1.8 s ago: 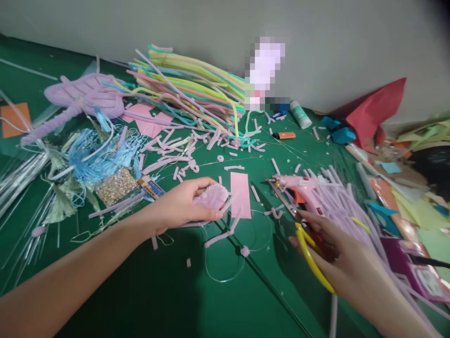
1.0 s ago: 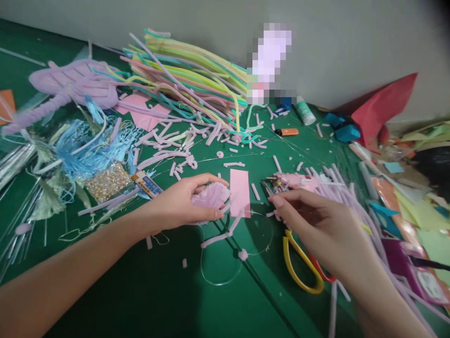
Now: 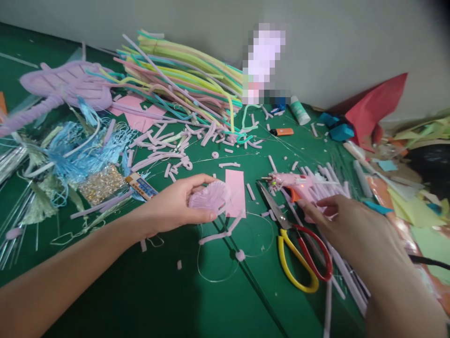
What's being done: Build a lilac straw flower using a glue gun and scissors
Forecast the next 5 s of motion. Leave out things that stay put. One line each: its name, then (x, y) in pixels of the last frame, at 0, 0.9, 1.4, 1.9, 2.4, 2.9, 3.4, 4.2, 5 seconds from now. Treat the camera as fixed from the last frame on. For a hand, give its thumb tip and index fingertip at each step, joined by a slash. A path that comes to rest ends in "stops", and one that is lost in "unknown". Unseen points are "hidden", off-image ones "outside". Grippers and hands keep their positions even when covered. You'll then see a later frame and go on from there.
lilac pipe-cleaner flower on green wire stem: (210, 197) (217, 203) (217, 206) (217, 207) (215, 202) (215, 197) (212, 192) stops
left hand: (224, 215)/(220, 188) (228, 225)/(222, 199) (229, 227)/(225, 202) (229, 230)/(223, 209) (229, 223)/(218, 200) (234, 216)/(225, 207) (233, 211)/(224, 194) (232, 207)/(224, 208) (235, 209)/(225, 210)
right hand: (299, 200)/(318, 213) (225, 223)/(232, 221) (223, 226)/(232, 225) (225, 228)/(230, 225) (288, 206)/(286, 213) (303, 197)/(313, 213) (291, 194)/(307, 194) (282, 201)/(303, 213) (281, 202)/(304, 218)

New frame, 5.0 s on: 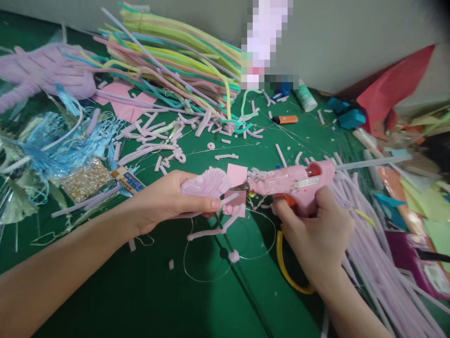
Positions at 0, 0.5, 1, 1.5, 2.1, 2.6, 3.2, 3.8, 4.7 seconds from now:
pink hot glue gun: (297, 182) (297, 183) (297, 182) (297, 183) (295, 182) (293, 182) (292, 180) (346, 164) (346, 164)
lilac pipe-cleaner flower on green wire stem: (207, 185) (208, 185) (208, 186) (207, 185) (206, 185) (206, 185) (206, 185) (206, 186) (208, 195)
left hand: (229, 205)/(219, 206) (229, 206)/(219, 207) (230, 208)/(219, 207) (229, 206)/(219, 207) (228, 206)/(221, 207) (227, 206)/(218, 207) (229, 207)/(217, 210) (224, 214)/(216, 209) (224, 211)/(210, 187)
right hand: (282, 197)/(307, 214) (281, 197)/(307, 215) (281, 198)/(308, 216) (282, 199)/(308, 217) (281, 198)/(306, 215) (281, 198)/(306, 215) (279, 196)/(304, 212) (294, 183)/(294, 187) (237, 191)/(240, 200)

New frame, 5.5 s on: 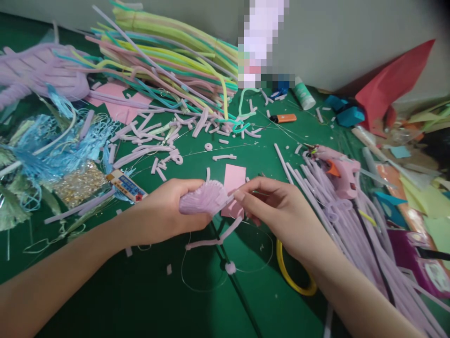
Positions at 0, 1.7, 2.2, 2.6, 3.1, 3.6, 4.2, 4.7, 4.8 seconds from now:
left hand: (218, 216)/(214, 209) (216, 215)/(211, 201) (218, 220)/(209, 216) (218, 221)/(210, 216) (220, 220)/(213, 212) (221, 224)/(215, 216) (223, 221)/(218, 211) stops
right hand: (232, 194)/(236, 204) (232, 188)/(223, 219) (216, 206)/(218, 222) (216, 208)/(221, 219) (217, 208)/(223, 216) (213, 214)/(221, 214) (217, 211)/(220, 211) (228, 193)/(226, 210) (219, 216)/(222, 216)

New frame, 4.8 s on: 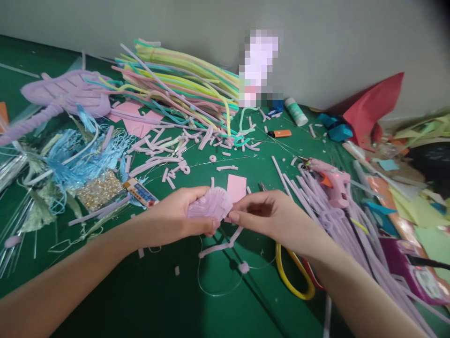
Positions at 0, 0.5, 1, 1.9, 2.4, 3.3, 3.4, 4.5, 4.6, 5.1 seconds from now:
pink hot glue gun: (332, 177) (332, 177) (332, 177) (332, 177) (332, 177) (370, 163) (377, 161) (319, 178) (310, 166) (298, 179)
lilac pipe-cleaner flower on green wire stem: (212, 205) (211, 208) (211, 208) (189, 172) (210, 195) (213, 203) (212, 201) (212, 197) stops
left hand: (229, 222)/(223, 216) (228, 225)/(223, 215) (230, 223)/(225, 217) (202, 172)/(195, 165) (225, 203)/(215, 183) (230, 206)/(222, 195) (229, 204)/(221, 193) (225, 201)/(215, 191) stops
right hand: (225, 220)/(228, 220) (221, 220)/(228, 225) (224, 214)/(228, 218) (285, 218)/(269, 216) (239, 190)/(237, 195) unknown

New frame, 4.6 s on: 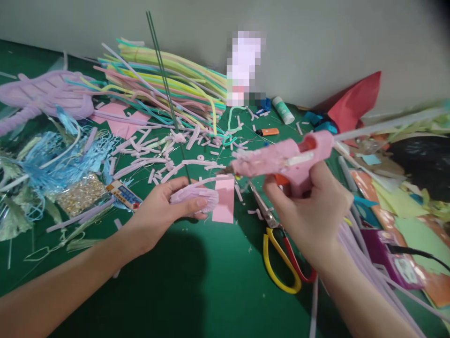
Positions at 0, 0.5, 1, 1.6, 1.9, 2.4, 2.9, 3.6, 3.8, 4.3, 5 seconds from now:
pink hot glue gun: (288, 163) (279, 177) (273, 180) (273, 181) (273, 180) (273, 180) (274, 180) (274, 180) (274, 180) (274, 181) (269, 180)
right hand: (273, 176)/(299, 192) (261, 189)/(278, 189) (262, 191)/(282, 206) (261, 190)/(279, 204) (262, 190)/(280, 203) (262, 191)/(281, 205) (263, 190)/(282, 205) (262, 191)/(281, 205) (263, 191)/(281, 204) (263, 191)/(283, 207) (260, 192)/(278, 207)

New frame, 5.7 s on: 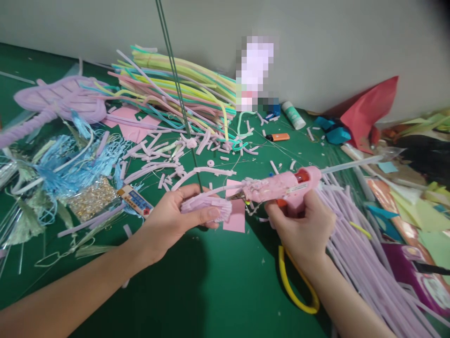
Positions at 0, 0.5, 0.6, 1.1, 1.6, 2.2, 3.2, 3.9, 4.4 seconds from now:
pink hot glue gun: (285, 187) (340, 155) (318, 164) (318, 178) stops
lilac pipe-cleaner flower on green wire stem: (207, 206) (203, 206) (204, 208) (207, 213) (206, 211) (205, 212) (208, 221) stops
left hand: (224, 210)/(216, 201) (222, 210)/(212, 203) (223, 213)/(213, 206) (227, 221)/(219, 196) (222, 210)/(216, 200) (225, 210)/(215, 202) (225, 216)/(218, 211) (231, 218)/(222, 214) (226, 216)/(219, 210)
right hand: (273, 200)/(292, 215) (312, 168)/(328, 187) (307, 172)/(322, 187) (245, 204)/(233, 195) (245, 209)/(231, 207) (237, 213)/(234, 215) (237, 225)/(233, 209) (226, 218)/(228, 217) (232, 218)/(233, 216)

